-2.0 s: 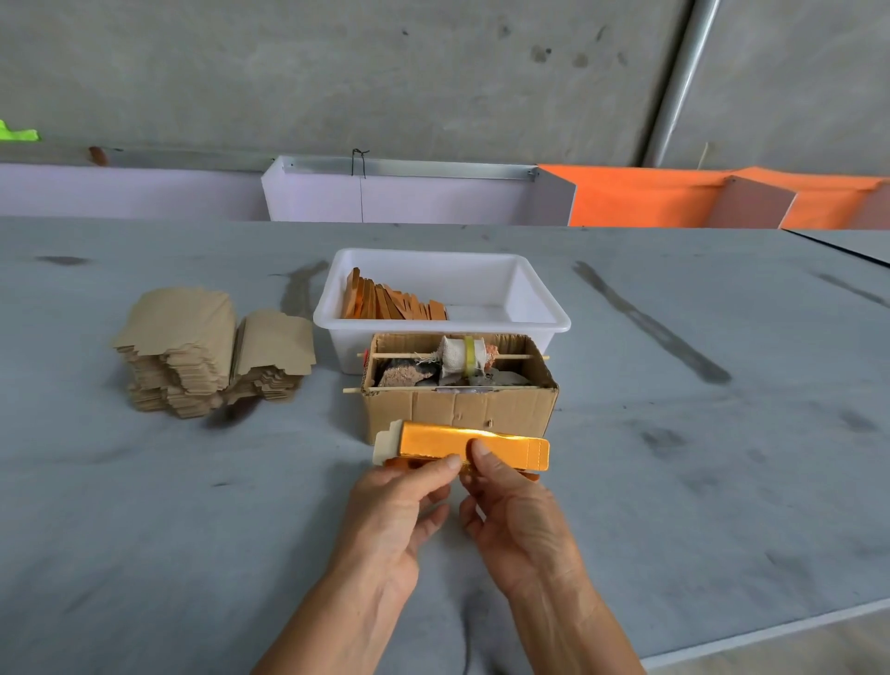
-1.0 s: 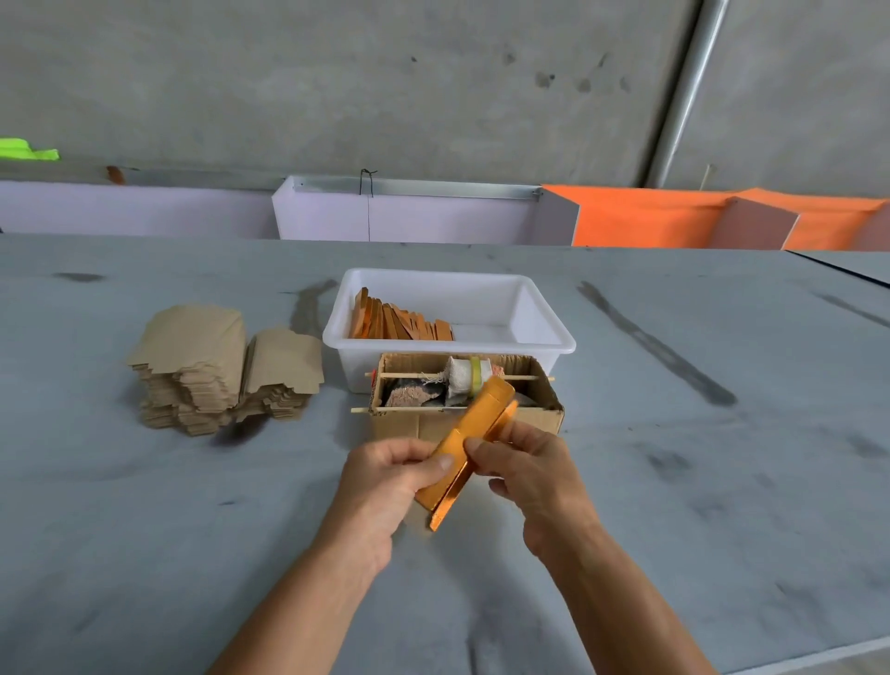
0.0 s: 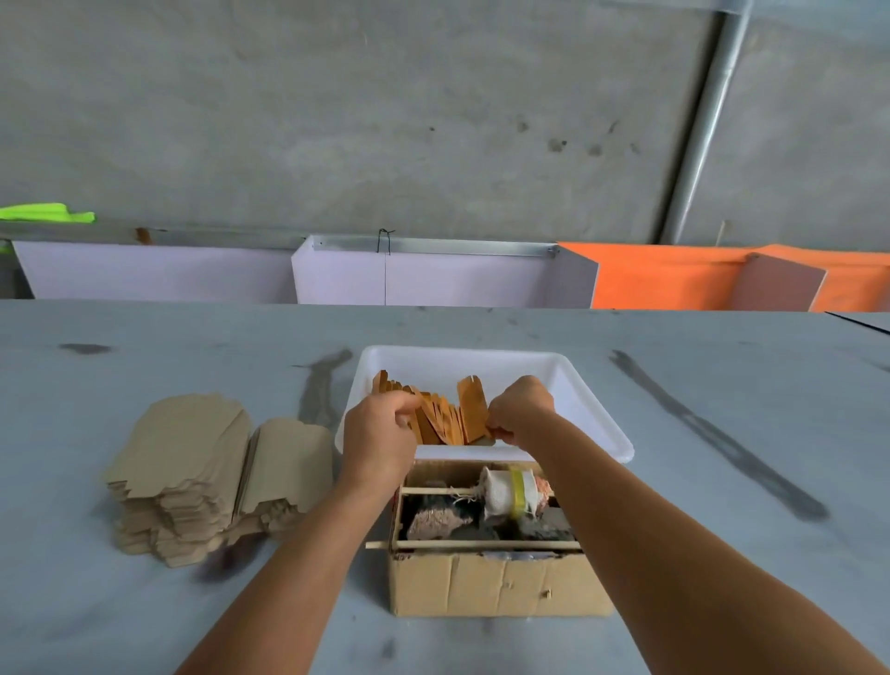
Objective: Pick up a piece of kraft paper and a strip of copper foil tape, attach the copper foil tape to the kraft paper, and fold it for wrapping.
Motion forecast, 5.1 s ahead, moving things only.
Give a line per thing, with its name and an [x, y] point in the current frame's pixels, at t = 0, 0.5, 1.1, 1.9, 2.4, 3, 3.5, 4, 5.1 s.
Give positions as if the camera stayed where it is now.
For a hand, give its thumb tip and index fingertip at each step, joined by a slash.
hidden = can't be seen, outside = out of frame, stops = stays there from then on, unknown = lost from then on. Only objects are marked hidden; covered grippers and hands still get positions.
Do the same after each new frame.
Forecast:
copper foil kraft paper sleeve: [473, 409] [455, 420] hidden hidden hidden hidden hidden hidden hidden
copper foil kraft paper sleeve: [288, 465] [288, 465] [288, 465] [278, 446] [344, 456] [501, 613] outside stops
left hand: [394, 409]/[416, 390] [367, 422]/[392, 392] [219, 492]/[252, 427] [216, 497]/[244, 446] [311, 443]/[261, 425] [418, 616]/[430, 640] outside outside outside
right hand: [498, 418]/[495, 417] [473, 402]/[460, 408] [285, 499]/[284, 470] [299, 479]/[300, 477] [399, 425]/[404, 463] [578, 602]/[579, 616] outside outside outside

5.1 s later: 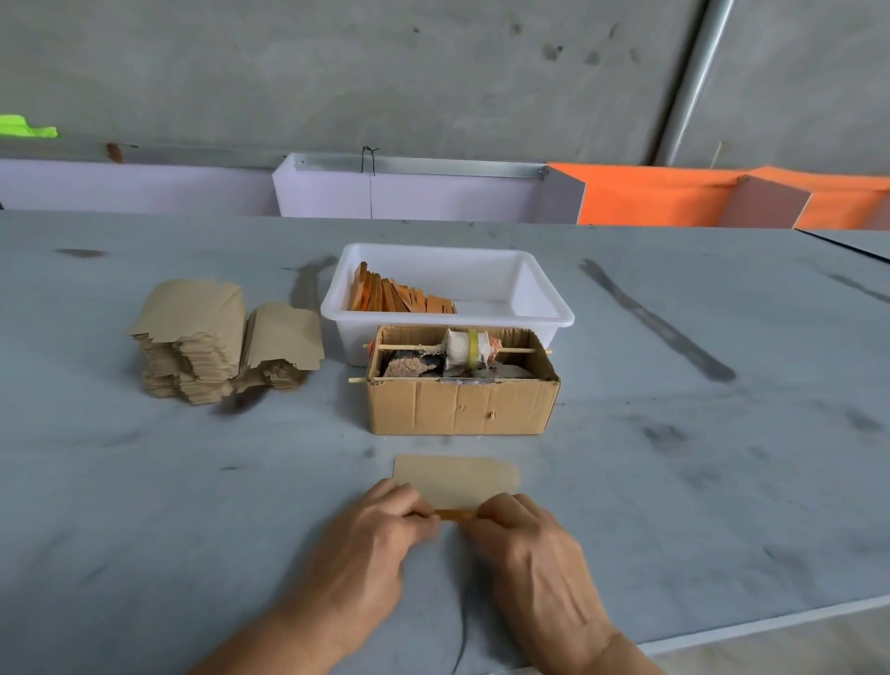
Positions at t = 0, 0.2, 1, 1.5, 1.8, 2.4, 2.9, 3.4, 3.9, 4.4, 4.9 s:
copper foil kraft paper sleeve: [455, 486] [454, 489] [446, 492] [443, 484] [441, 489] [442, 495] [450, 499] [453, 496] [453, 473] [459, 439] [463, 399]
left hand: [396, 550]/[439, 544] [378, 527]/[417, 523] [440, 472]/[427, 452] [428, 452]/[434, 444] [420, 447]/[431, 444] [397, 483]/[402, 490] [437, 455]/[443, 452] [408, 525]/[420, 510] [407, 503]/[411, 508] [424, 439]/[430, 442] [430, 390]/[422, 395]
right hand: [484, 553]/[484, 558] [514, 560]/[503, 556] [474, 476]/[458, 462] [466, 446]/[446, 430] [473, 448]/[457, 444] [488, 478]/[478, 489] [482, 518]/[458, 511] [500, 473]/[459, 465] [523, 474]/[514, 449] [495, 450]/[488, 451] [503, 408]/[501, 423]

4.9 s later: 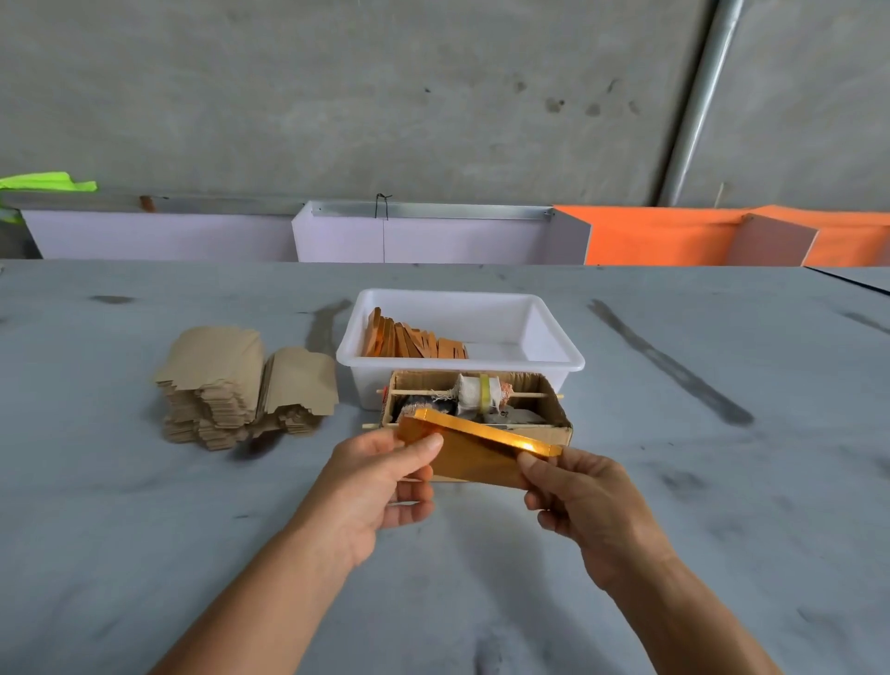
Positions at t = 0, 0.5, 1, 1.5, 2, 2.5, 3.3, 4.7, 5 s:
copper foil kraft paper sleeve: [477, 450] [467, 428] [473, 430] [471, 438] [463, 422] [449, 432] [466, 429] [486, 448] [480, 450]
left hand: [444, 440]/[436, 444] [434, 424]/[430, 439] [438, 434]/[438, 435] [442, 454]/[441, 452] [437, 438]/[434, 435] [428, 451]/[421, 439] [447, 441]/[418, 400] [460, 467]/[469, 472] [457, 444]/[453, 447]
right hand: [516, 458]/[515, 473] [516, 438]/[507, 446] [511, 449]/[509, 455] [515, 462]/[514, 469] [497, 452]/[498, 452] [483, 457]/[496, 456] [465, 447]/[486, 442] [493, 464]/[492, 453] [484, 469]/[481, 457]

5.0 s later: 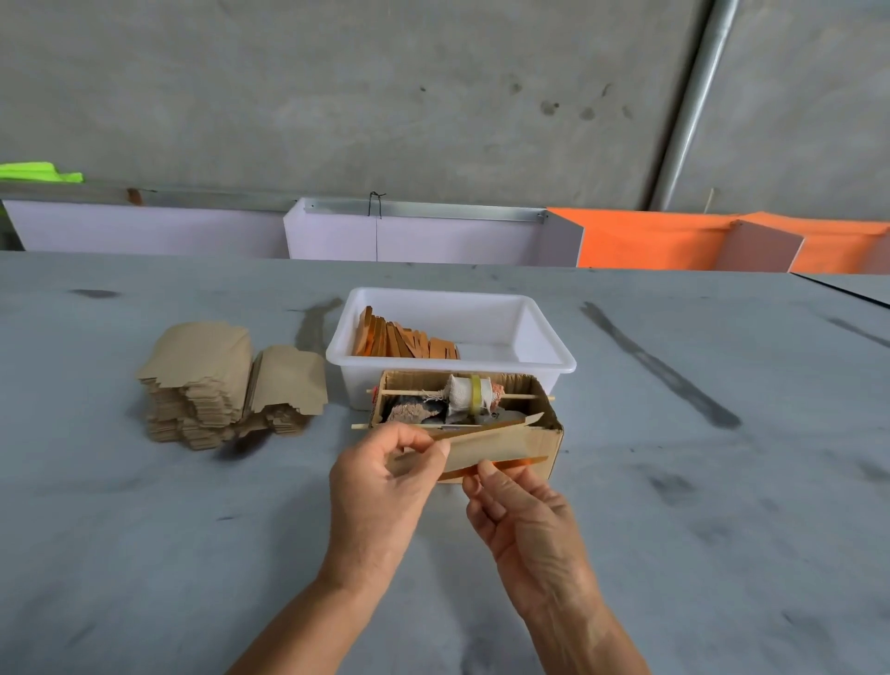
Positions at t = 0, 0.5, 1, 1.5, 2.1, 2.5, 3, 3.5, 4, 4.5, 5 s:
copper foil kraft paper sleeve: [470, 450] [471, 459] [468, 460] [480, 460] [449, 452] [442, 452] [433, 436] [440, 449] stops
left hand: [446, 443]/[443, 447] [439, 452]/[421, 440] [444, 478]/[439, 428] [454, 460]/[424, 425] [426, 442]/[416, 454] [437, 456]/[431, 457] [429, 446]/[422, 436] [438, 455]/[428, 447] [433, 458]/[425, 449] [435, 456]/[426, 446] [438, 456]/[433, 448]
right hand: [473, 470]/[471, 457] [468, 484]/[467, 474] [471, 495]/[469, 476] [479, 473]/[492, 495] [473, 466]/[473, 467] [480, 472]/[471, 471] [529, 435]/[512, 461] [492, 407]/[506, 409] [478, 419]/[494, 406] [481, 409]/[495, 400] [484, 413]/[490, 404]

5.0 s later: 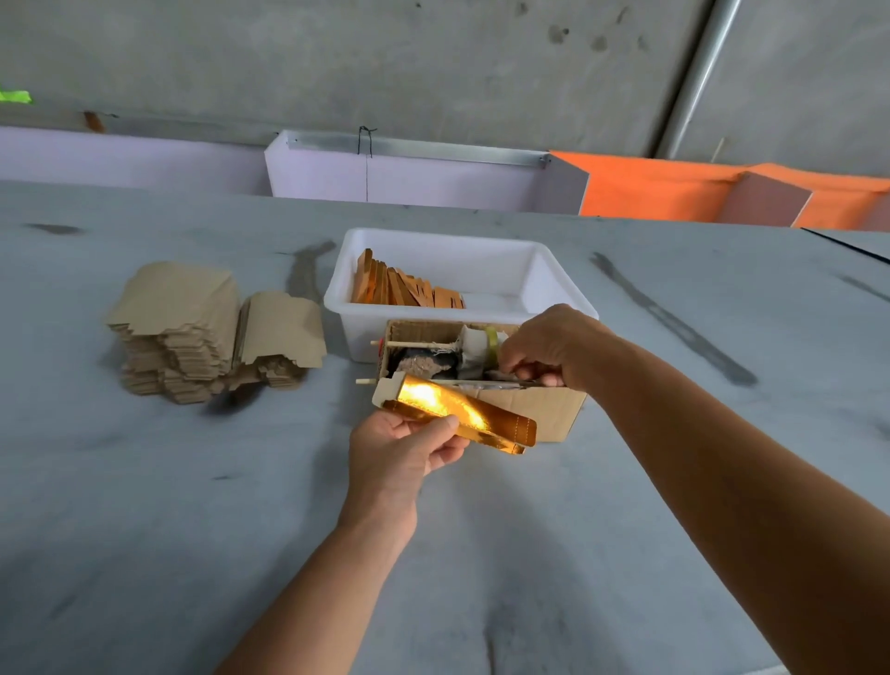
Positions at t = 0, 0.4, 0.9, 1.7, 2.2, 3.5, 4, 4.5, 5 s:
copper foil kraft paper sleeve: [456, 413] [460, 413] [460, 419] [445, 437] [443, 445] [441, 433] stops
left hand: [454, 420]/[448, 411] [458, 419]/[448, 406] [459, 423]/[454, 414] [445, 446]/[443, 444] [441, 451]/[440, 446] [451, 443]/[449, 431] [452, 444]/[450, 434] [450, 443]/[449, 430] [472, 426]/[451, 416]
right hand: [502, 373]/[509, 363] [504, 371]/[515, 347] [509, 403]/[526, 383] [503, 433]/[514, 427] [511, 429]/[507, 418] [465, 464]/[458, 441] [464, 465]/[457, 439] [456, 466]/[455, 434] [463, 471]/[457, 434]

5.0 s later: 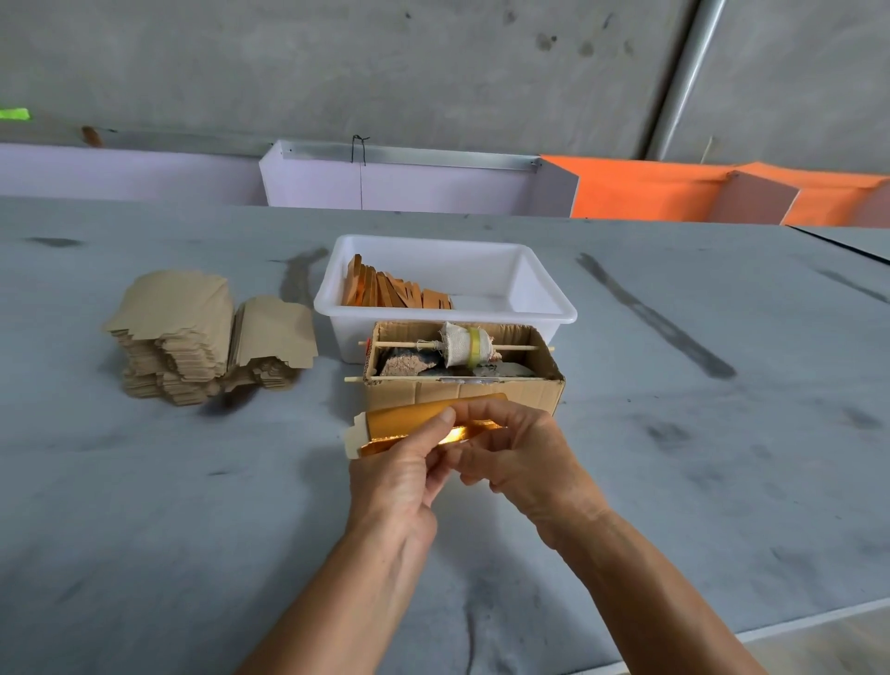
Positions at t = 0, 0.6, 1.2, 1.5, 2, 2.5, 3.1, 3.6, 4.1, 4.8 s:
copper foil kraft paper sleeve: [427, 423] [428, 434] [445, 438] [450, 442] [458, 455] [472, 446] [466, 437] [426, 288] [429, 278] [429, 290]
left hand: [453, 414]/[433, 405] [444, 413]/[429, 428] [455, 416]/[431, 427] [461, 421]/[443, 422] [473, 443]/[450, 434] [462, 445]/[446, 441] [436, 428]/[428, 431] [403, 320]/[397, 322] [385, 278]/[395, 284] [297, 320]/[316, 299]
right hand: [444, 456]/[436, 420] [437, 463]/[500, 393] [453, 455]/[510, 402] [458, 457]/[505, 415] [463, 476]/[464, 462] [483, 439]/[489, 448] [499, 427]/[501, 437] [431, 298]/[434, 310] [453, 291]/[451, 287] [339, 282]/[335, 293]

